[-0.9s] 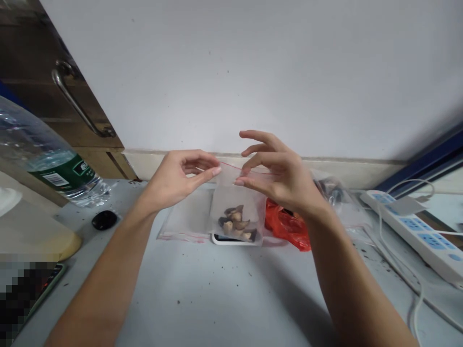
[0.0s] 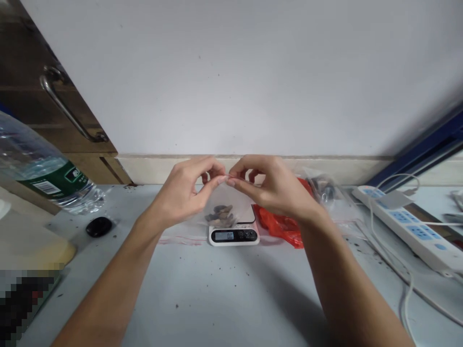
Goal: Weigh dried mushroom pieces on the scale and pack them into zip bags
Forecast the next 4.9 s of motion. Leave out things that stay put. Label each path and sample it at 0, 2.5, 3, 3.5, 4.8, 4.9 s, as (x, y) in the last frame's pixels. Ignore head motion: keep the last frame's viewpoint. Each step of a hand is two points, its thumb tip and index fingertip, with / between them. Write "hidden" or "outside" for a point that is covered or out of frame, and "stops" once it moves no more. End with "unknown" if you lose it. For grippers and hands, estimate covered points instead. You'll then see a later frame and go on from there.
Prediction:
red plastic bag: (282, 222) (301, 195) (297, 206) (300, 207) (293, 209) (293, 209)
handful of dried mushroom pieces: hidden hidden hidden (285, 197) (234, 198) (232, 198)
left hand: (222, 176)/(222, 184) (277, 208)/(274, 218) (282, 238)/(272, 239) (275, 221)/(273, 223) (212, 212)/(216, 203) (212, 213)/(217, 204)
right hand: (225, 180)/(229, 188) (327, 201)/(318, 210) (277, 209)/(273, 197) (291, 203)/(270, 192) (233, 206)/(224, 187) (232, 208)/(225, 189)

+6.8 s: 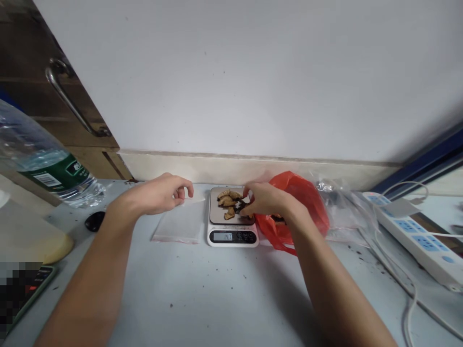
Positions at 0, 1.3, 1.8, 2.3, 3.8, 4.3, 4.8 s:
clear zip bag: (179, 222) (179, 222) (179, 222) (179, 222) (191, 190) (205, 194) (198, 202)
handful of dried mushroom pieces: (229, 203) (229, 203) (229, 203) (229, 203) (227, 203) (222, 197) (225, 207)
left hand: (178, 203)/(186, 203) (178, 204)/(186, 203) (178, 204)/(185, 202) (185, 198)/(190, 192) (197, 206)/(197, 177) (222, 210)/(216, 189) (202, 219)/(207, 196)
right hand: (246, 212)/(243, 200) (269, 188)/(261, 187) (256, 214)/(249, 210) (272, 193)/(258, 190) (223, 202)/(222, 194) (215, 188)/(212, 182) (231, 209)/(225, 209)

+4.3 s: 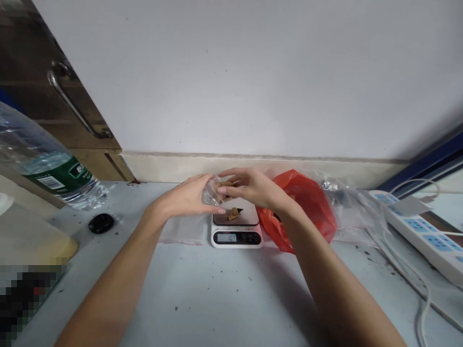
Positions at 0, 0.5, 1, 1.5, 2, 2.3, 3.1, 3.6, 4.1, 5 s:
clear zip bag: (208, 195) (201, 203) (209, 191) (211, 195) (217, 203) (152, 170) (203, 200) (284, 187) (363, 180) (346, 194)
red plastic bag: (298, 209) (298, 209) (298, 209) (298, 209) (298, 209) (298, 209) (298, 209) (298, 209) (298, 209) (307, 202)
handful of dried mushroom pieces: (226, 198) (229, 207) (201, 209) (207, 212) (213, 217) (159, 189) (199, 215) (293, 204) (357, 184) hidden
left hand: (226, 210)/(220, 190) (206, 220)/(210, 196) (215, 194)/(218, 167) (213, 172)/(210, 183) (223, 176)/(220, 190) (140, 134)/(145, 148) (198, 172)/(193, 184) (319, 153)/(300, 170) (351, 186)/(347, 194) (279, 223)/(280, 226)
right hand: (219, 189)/(215, 182) (235, 210)/(229, 210) (223, 198)/(226, 198) (222, 193)/(233, 179) (214, 183)/(232, 191) (258, 180)/(264, 187) (229, 197)/(244, 209) (317, 198)/(339, 210) (367, 196)/(355, 170) unknown

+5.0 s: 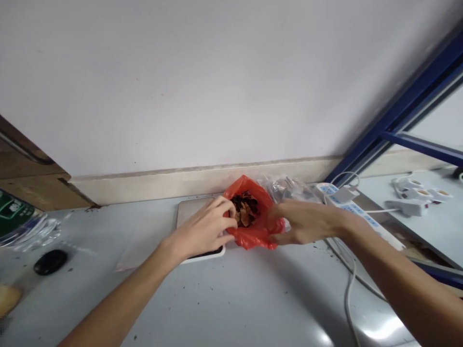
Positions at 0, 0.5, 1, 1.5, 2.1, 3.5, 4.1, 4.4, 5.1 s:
handful of dried mushroom pieces: hidden hidden hidden (241, 203) (246, 200) (196, 217) stops
left hand: (233, 233)/(234, 235) (229, 242)/(226, 243) (224, 243)/(222, 243) (226, 236)/(230, 221) (225, 231)/(227, 215) (170, 228)/(176, 211) (163, 226)/(171, 211) (163, 232)/(166, 227) (166, 246)/(162, 236)

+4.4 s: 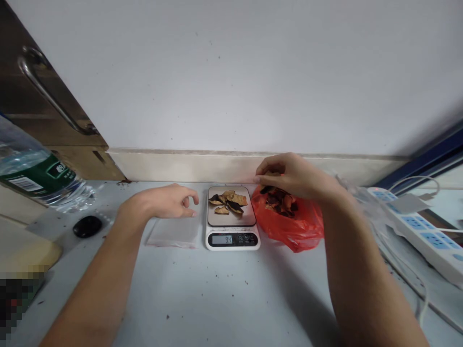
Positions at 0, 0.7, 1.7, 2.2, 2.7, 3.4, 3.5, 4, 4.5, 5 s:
dried mushroom piece: hidden hidden hidden hidden hidden hidden (283, 192) (238, 194) (233, 199) (233, 199)
left hand: (195, 213)/(195, 209) (196, 227)/(191, 217) (197, 223)/(193, 214) (200, 222)/(195, 214) (199, 221)/(196, 212) (197, 220)/(194, 212) (194, 221)/(192, 214) (194, 232)/(189, 220) (198, 225)/(188, 218) (192, 214)/(192, 201)
right hand: (252, 179)/(258, 185) (291, 208)/(286, 212) (265, 204)/(269, 205) (278, 195)/(281, 196) (288, 204)/(276, 204) (278, 200)/(272, 197) (287, 196)/(278, 192) (241, 188)/(239, 187) (238, 187)/(238, 190) (242, 184)/(241, 185)

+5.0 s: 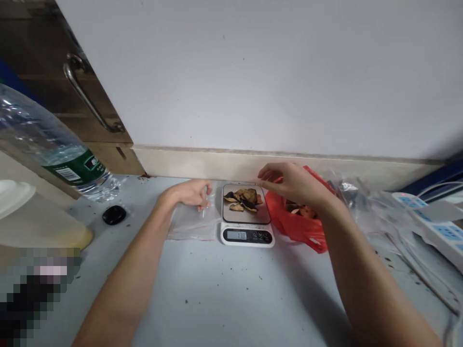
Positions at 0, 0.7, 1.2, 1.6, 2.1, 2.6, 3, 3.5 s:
clear zip bag: (197, 218) (225, 189) (241, 193) (242, 193) (238, 185) (218, 188) (221, 193) (222, 196)
left hand: (209, 209)/(208, 196) (221, 167)/(212, 151) (232, 188)/(228, 173) (238, 172)/(237, 161) (247, 210)/(243, 154) (222, 208)/(222, 173) (225, 216)/(226, 180) (226, 217)/(228, 182)
right hand: (258, 181)/(257, 183) (241, 190)/(243, 197) (240, 185)/(246, 177) (235, 189)/(233, 190) (234, 183)/(246, 179) (255, 210)/(246, 196) (258, 206)/(248, 195) (257, 201)/(255, 192)

